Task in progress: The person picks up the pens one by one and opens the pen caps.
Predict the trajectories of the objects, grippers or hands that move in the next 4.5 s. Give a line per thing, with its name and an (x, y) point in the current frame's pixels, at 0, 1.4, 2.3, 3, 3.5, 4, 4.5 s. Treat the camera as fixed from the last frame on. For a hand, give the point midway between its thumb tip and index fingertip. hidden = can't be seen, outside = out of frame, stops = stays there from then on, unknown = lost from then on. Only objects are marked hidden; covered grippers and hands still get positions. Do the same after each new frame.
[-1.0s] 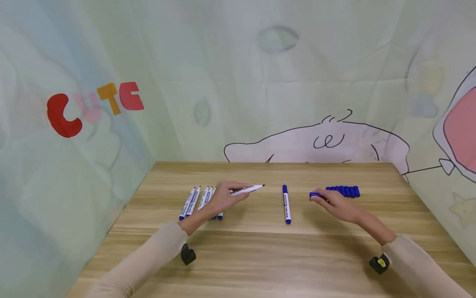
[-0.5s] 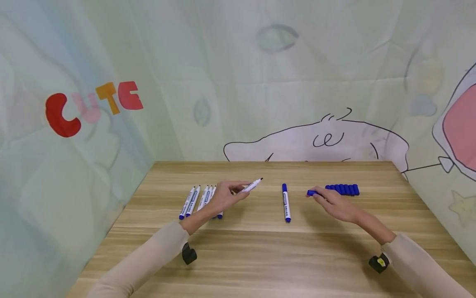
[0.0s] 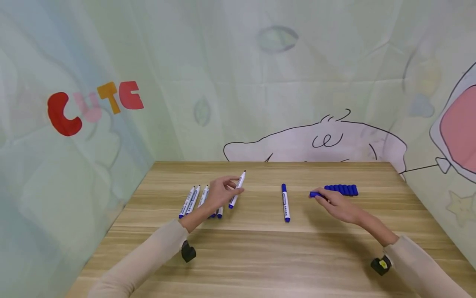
white marker pen: (237, 190) (182, 196) (183, 203) stops
blue pen cap: (315, 195) (321, 200) (323, 199) (336, 190) (351, 182) (362, 181) (363, 187)
left hand: (233, 184) (179, 190) (178, 197) (182, 195) (186, 192) (200, 192) (212, 195)
right hand: (302, 197) (308, 201) (311, 201) (325, 190) (339, 182) (349, 182) (351, 185)

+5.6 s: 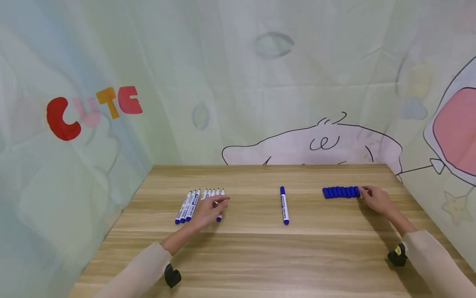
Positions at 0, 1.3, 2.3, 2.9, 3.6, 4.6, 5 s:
white marker pen: (285, 208) (285, 208) (286, 207) (279, 204) (276, 211) (269, 208) (270, 209)
blue pen cap: (283, 190) (283, 190) (285, 191) (290, 200) (294, 209) (288, 207) (288, 209)
left hand: (220, 199) (251, 195) (278, 202) (268, 206) (267, 211) (264, 208) (267, 210)
right hand: (349, 187) (324, 185) (314, 190) (311, 193) (294, 195) (274, 210) (273, 212)

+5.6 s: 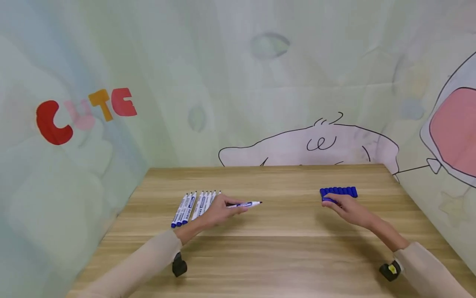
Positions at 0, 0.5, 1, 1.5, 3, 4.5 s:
white marker pen: (245, 204) (250, 206) (251, 208) (232, 205) (165, 205) (178, 211)
blue pen cap: (328, 199) (314, 203) (313, 202) (315, 205) (318, 209) (317, 211)
left hand: (241, 205) (243, 205) (242, 207) (227, 202) (161, 200) (172, 205)
right hand: (311, 204) (299, 207) (301, 204) (302, 208) (306, 210) (305, 212)

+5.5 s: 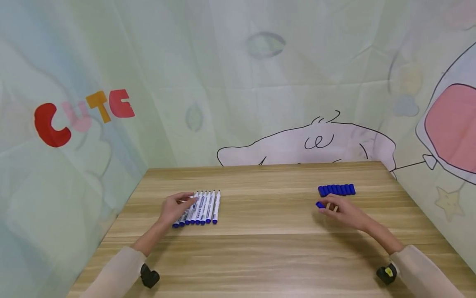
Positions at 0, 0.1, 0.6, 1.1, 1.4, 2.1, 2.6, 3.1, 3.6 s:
blue pen cap: (321, 205) (321, 204) (330, 194) (340, 190) (347, 186) (360, 187) stops
left hand: (187, 195) (190, 195) (204, 195) (216, 199) (218, 202) (220, 204) stops
right hand: (309, 206) (309, 205) (318, 196) (326, 187) (333, 184) (348, 185) (348, 187) (348, 188) (352, 188)

